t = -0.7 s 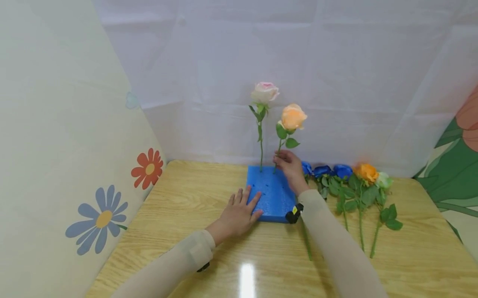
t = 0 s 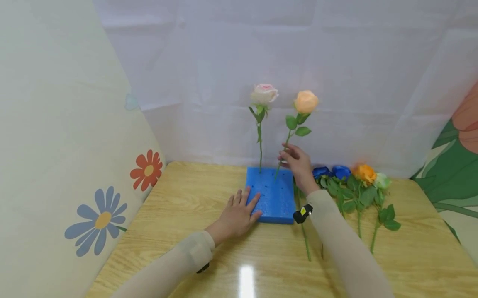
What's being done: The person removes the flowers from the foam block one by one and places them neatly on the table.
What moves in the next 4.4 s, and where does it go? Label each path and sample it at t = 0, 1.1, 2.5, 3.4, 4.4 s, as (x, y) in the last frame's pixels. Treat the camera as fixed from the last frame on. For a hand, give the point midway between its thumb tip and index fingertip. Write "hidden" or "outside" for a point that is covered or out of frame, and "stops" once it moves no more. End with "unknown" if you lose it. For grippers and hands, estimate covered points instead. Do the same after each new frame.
peach rose: (292, 131) (297, 146) (320, 163) (339, 167) (365, 177)
right hand: (265, 148) (273, 167) (297, 185) (316, 192) (340, 199)

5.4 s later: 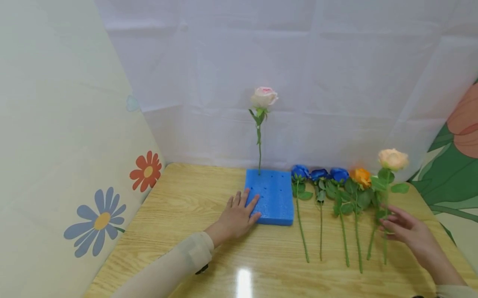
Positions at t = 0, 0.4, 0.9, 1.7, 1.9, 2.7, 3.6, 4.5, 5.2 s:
peach rose: (387, 190) (396, 194) (406, 198) (403, 202) (402, 204) (397, 208) stops
right hand: (365, 211) (371, 212) (380, 215) (384, 217) (384, 218) (383, 219) (382, 212) (342, 191) (313, 177)

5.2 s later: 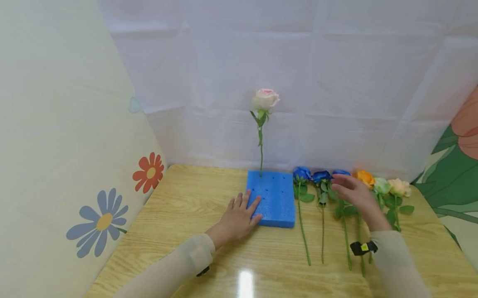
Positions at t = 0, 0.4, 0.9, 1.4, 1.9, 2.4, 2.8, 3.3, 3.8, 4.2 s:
right hand: (315, 179) (302, 173) (286, 168) (275, 163) (264, 160) (256, 157) (251, 155) (246, 153) (243, 156) unknown

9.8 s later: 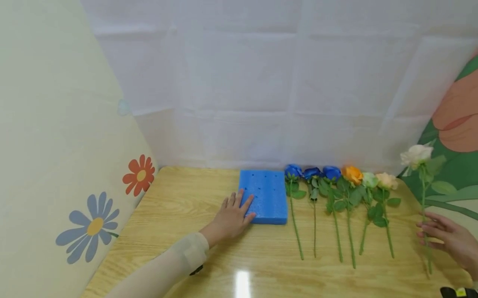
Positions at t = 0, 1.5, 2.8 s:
pale pink rose: (423, 195) (411, 208) (411, 209)

